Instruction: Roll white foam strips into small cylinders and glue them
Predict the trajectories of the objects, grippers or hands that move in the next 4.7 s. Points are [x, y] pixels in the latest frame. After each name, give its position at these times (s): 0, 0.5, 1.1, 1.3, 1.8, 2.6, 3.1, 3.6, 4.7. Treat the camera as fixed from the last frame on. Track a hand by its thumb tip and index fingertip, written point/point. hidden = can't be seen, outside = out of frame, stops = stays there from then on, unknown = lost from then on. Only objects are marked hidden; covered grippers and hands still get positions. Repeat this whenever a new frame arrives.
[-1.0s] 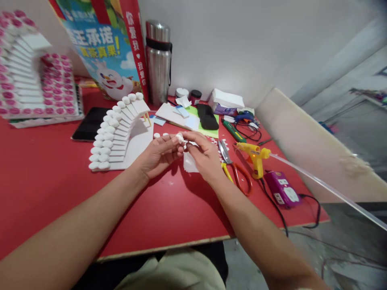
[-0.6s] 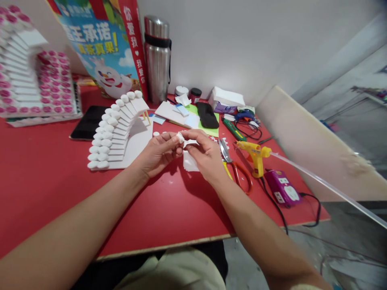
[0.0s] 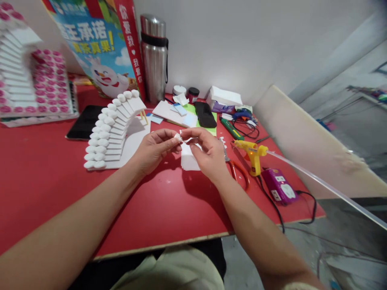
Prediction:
small white foam roll: [178, 138] [180, 140] [182, 141] [183, 141] [183, 141] [183, 143] [185, 145] [184, 146] [184, 138]
left hand: [183, 139]/[179, 139] [187, 143]/[184, 136] [187, 145]/[183, 140] [186, 146]/[183, 139] [185, 145]/[183, 140] [184, 148]/[187, 140] [184, 144]/[185, 140] stops
right hand: [192, 144]/[182, 135] [192, 145]/[184, 140] [196, 144]/[188, 138] [192, 134]/[193, 135] [189, 126]/[184, 153] [178, 140]/[185, 154] [180, 146]/[190, 152] [179, 148]/[188, 154] [180, 139]/[182, 145]

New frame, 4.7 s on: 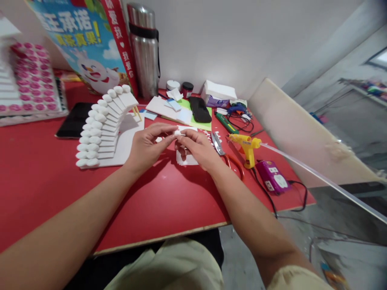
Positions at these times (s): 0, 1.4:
left hand: [178, 138]/[178, 129] [183, 142]/[178, 137]
right hand: [174, 134]/[176, 140] [212, 175]/[221, 153]

